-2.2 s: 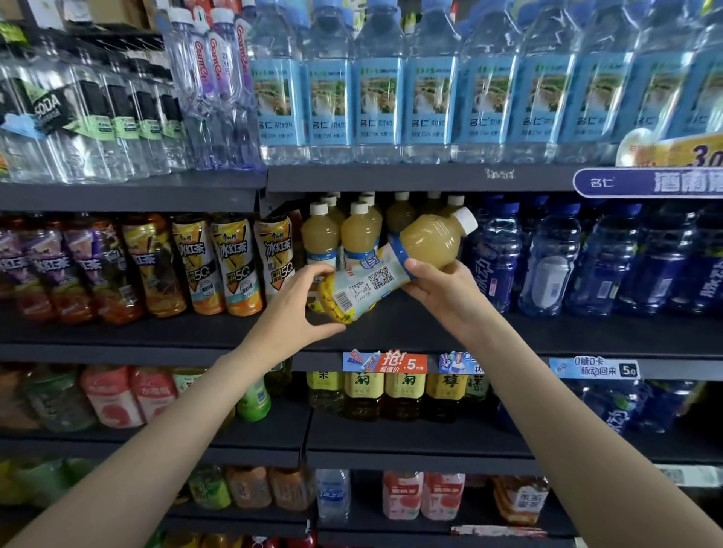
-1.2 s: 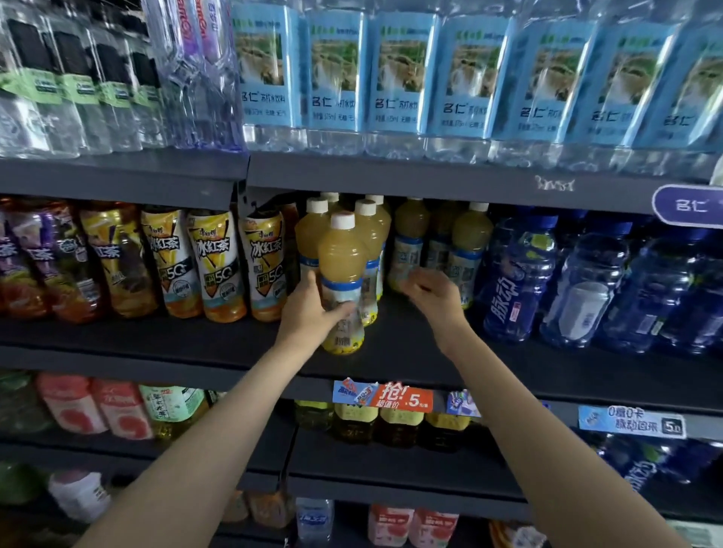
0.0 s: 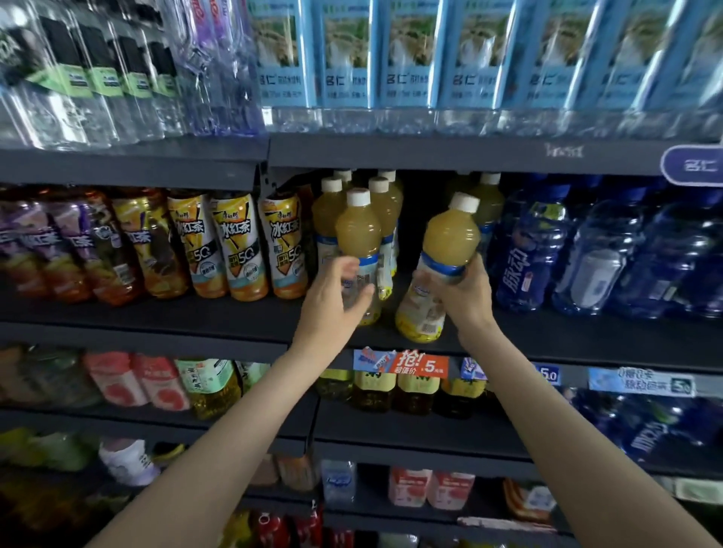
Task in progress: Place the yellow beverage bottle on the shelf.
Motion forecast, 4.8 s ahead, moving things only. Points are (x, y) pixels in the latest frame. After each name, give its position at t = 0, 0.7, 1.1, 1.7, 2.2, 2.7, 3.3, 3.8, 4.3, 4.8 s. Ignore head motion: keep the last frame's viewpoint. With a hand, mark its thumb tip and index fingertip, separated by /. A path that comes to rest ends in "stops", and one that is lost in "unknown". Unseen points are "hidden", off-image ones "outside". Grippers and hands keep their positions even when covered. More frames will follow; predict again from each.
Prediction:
yellow drink bottle with white cap: (359, 258) (359, 258) (359, 258) (359, 258) (359, 258) (353, 265) (361, 257) (360, 251) (417, 243) (422, 230)
yellow drink bottle with white cap: (439, 269) (420, 305) (436, 312) (422, 306) (402, 314) (452, 289) (442, 255) (413, 223) (429, 189) (429, 189)
left hand: (371, 283)/(358, 259) (392, 314)/(377, 263) (375, 320)/(368, 265) (412, 336)/(404, 289) (366, 324)/(366, 279) (353, 302)/(341, 267) (372, 294)/(349, 275) (371, 296)/(350, 278) (417, 281)/(400, 266) (417, 274)/(400, 257)
right hand: (415, 271)/(444, 256) (431, 266)/(423, 271) (430, 277)/(423, 272) (415, 285)/(428, 259) (401, 295)/(424, 266) (434, 285)/(457, 253) (424, 295)/(448, 275) (405, 260)/(423, 252) (464, 280)/(477, 263) (467, 259)/(498, 238)

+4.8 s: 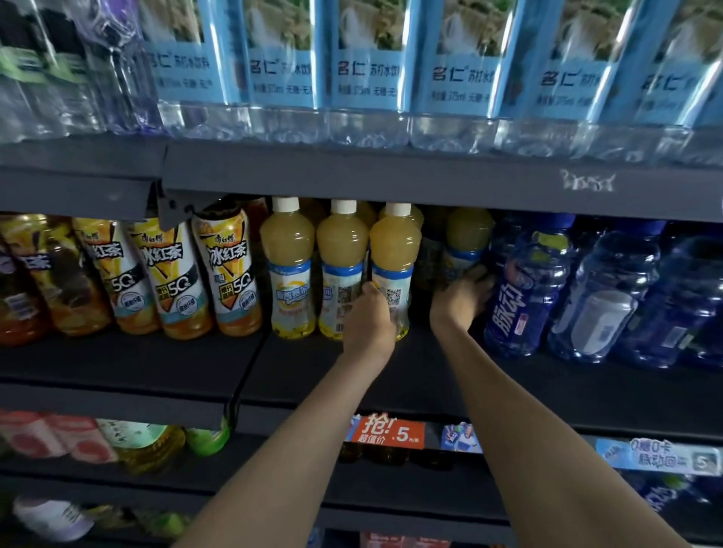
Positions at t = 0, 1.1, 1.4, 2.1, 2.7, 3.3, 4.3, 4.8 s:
yellow drink bottle with white cap: (393, 269) (368, 284) stops
yellow drink bottle with white cap: (464, 251) (312, 519) hidden hidden outside (265, 417) (323, 300) (332, 312)
yellow drink bottle with white cap: (424, 260) (424, 260) (424, 260) (424, 260) (424, 260) (424, 260) (436, 238) (442, 296)
left hand: (391, 309)/(373, 287) (345, 369)/(319, 317) (325, 371)/(319, 336) (313, 392)/(307, 337) (321, 395)/(300, 319) (339, 373)/(325, 316) (371, 323)/(334, 293) (364, 325)/(332, 303)
right hand: (451, 288)/(487, 266) (386, 326)/(387, 330) (403, 323)/(392, 329) (387, 350)/(389, 318) (399, 320)/(396, 304) (330, 330)/(373, 280) (430, 267)/(453, 261) (416, 335)/(461, 319)

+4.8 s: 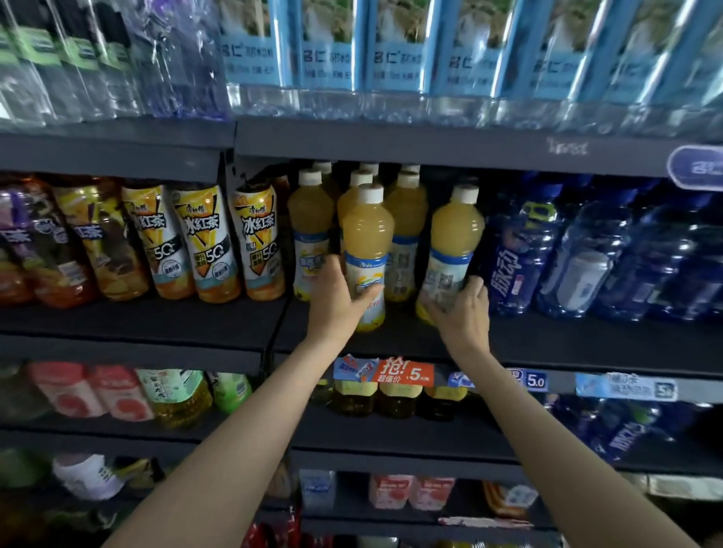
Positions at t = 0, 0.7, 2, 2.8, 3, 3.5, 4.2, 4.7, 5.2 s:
yellow drink bottle with white cap: (366, 258) (354, 274) (354, 274) (365, 262) (368, 260) (369, 257) (441, 265) (461, 248) (449, 244)
yellow drink bottle with white cap: (450, 255) (438, 270) (431, 298) (458, 270) (451, 265) (443, 228) (442, 192) stops
left hand: (381, 284)/(353, 266) (363, 289)/(382, 307) (403, 384)/(389, 320) (373, 291)/(343, 260) (372, 292)/(345, 263) (373, 298)/(355, 279) (421, 299)/(403, 272) (408, 277)/(386, 259) (404, 282)/(378, 258)
right hand: (424, 295)/(464, 281) (435, 260)/(420, 264) (427, 331)/(423, 282) (442, 279)/(473, 262) (434, 307)/(458, 291) (436, 271)/(450, 259) (425, 309)/(440, 276) (439, 288)/(466, 278) (427, 283)/(455, 277)

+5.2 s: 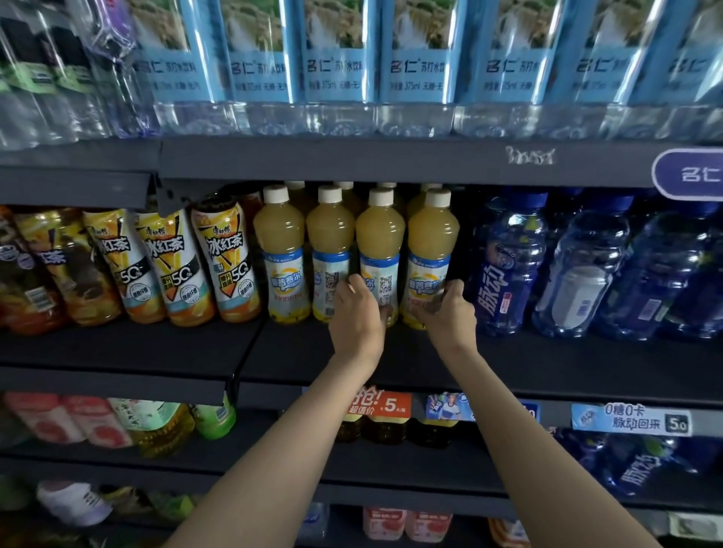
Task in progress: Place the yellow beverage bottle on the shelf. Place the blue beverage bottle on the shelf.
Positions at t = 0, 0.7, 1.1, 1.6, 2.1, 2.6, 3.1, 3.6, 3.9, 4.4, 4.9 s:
yellow drink bottle with white cap: (429, 260) (457, 252) stops
blue drink bottle with peach label: (509, 264) (509, 264) (512, 263) (520, 294) (553, 328) (631, 338) (611, 378) (592, 331) (600, 328) (433, 290) (426, 276)
blue drink bottle with lemon label: hidden hidden hidden (680, 255) (680, 255) (680, 255) (680, 255) (680, 255) (680, 255) (680, 255) (542, 239)
left hand: (383, 301)/(355, 276) (382, 328)/(373, 296) (428, 334)/(419, 304) (519, 374)/(485, 330) (547, 399)/(493, 350) (570, 378)/(522, 350) (538, 463)/(515, 361) (537, 411)/(475, 321) (542, 392)/(489, 305) (461, 340)/(411, 295) (457, 317)/(417, 279)
right hand: (408, 302)/(439, 294) (499, 306)/(517, 295) (483, 287)/(523, 277) (496, 332)/(519, 301) (551, 324)/(533, 353) (632, 288)/(566, 302) (597, 340)/(561, 336) (603, 367)/(588, 314) (601, 364)/(615, 293) (512, 341)/(527, 295) (476, 249)/(534, 214)

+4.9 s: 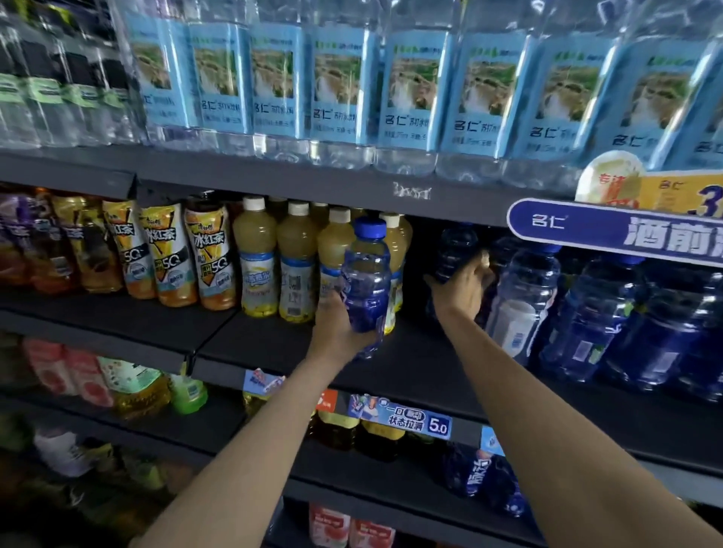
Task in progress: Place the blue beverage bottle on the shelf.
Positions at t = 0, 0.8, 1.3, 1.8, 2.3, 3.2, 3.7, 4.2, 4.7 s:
blue drink bottle with peach label: (365, 288) (362, 287) (348, 309) (348, 309) (348, 309) (348, 309) (361, 293) (332, 282) (328, 278)
blue drink bottle with lemon label: (454, 266) (435, 316) (422, 402) (407, 449) (410, 463) (396, 408) (435, 326) (382, 296) (376, 293)
left hand: (390, 330)/(364, 292) (364, 325)/(335, 298) (406, 381)/(408, 364) (387, 428)/(353, 351) (376, 431)/(351, 356) (402, 376)/(393, 350) (367, 312)/(328, 277) (353, 300)/(314, 273) (348, 305)/(308, 280)
right hand: (428, 273)/(486, 248) (410, 328)/(462, 299) (424, 347)/(435, 317) (409, 349)/(421, 362) (450, 353)/(435, 357) (357, 412)/(426, 324) (413, 331)/(446, 307) (368, 304)/(393, 287) (426, 278)/(467, 273)

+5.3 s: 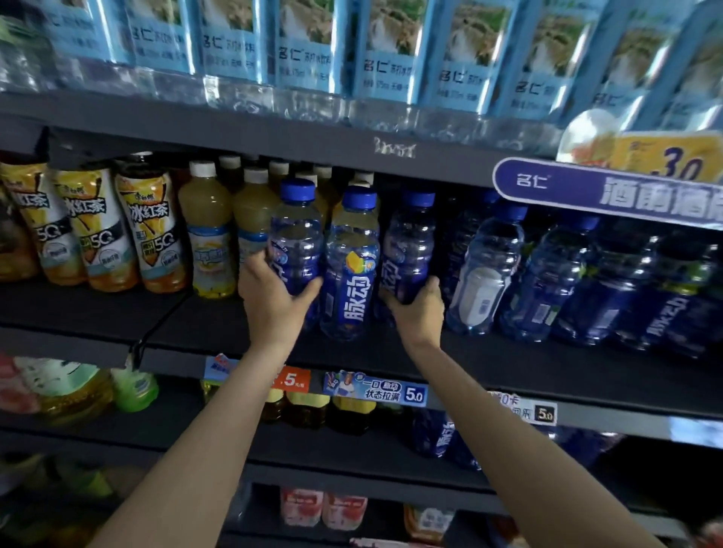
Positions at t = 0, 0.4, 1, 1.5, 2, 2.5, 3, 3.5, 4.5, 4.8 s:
blue drink bottle with peach label: (295, 251) (293, 263) (293, 263) (293, 263) (293, 263) (293, 263) (298, 256) (298, 256) (306, 262) (340, 269)
blue drink bottle with lemon label: (350, 266) (350, 266) (350, 266) (350, 266) (350, 266) (350, 266) (350, 266) (350, 266) (405, 258) (399, 243)
blue drink bottle with peach label: (407, 255) (428, 294) (446, 351) (448, 338) (453, 338) (467, 318) (415, 278) (408, 245) (411, 191) hidden
left hand: (316, 278)/(272, 252) (358, 314)/(337, 270) (396, 392)/(377, 305) (415, 402)/(385, 338) (416, 412)/(384, 322) (396, 358)/(370, 298) (310, 302)/(281, 263) (304, 297)/(279, 280) (309, 307)/(283, 291) (342, 314)/(314, 295)
right hand: (382, 291)/(417, 286) (398, 329)/(443, 302) (450, 298)/(435, 303) (454, 308)/(450, 283) (426, 340)/(450, 305) (425, 339)/(475, 294) (396, 305)/(438, 271) (395, 287)/(420, 280) (393, 302)/(418, 291) (390, 283)/(416, 274)

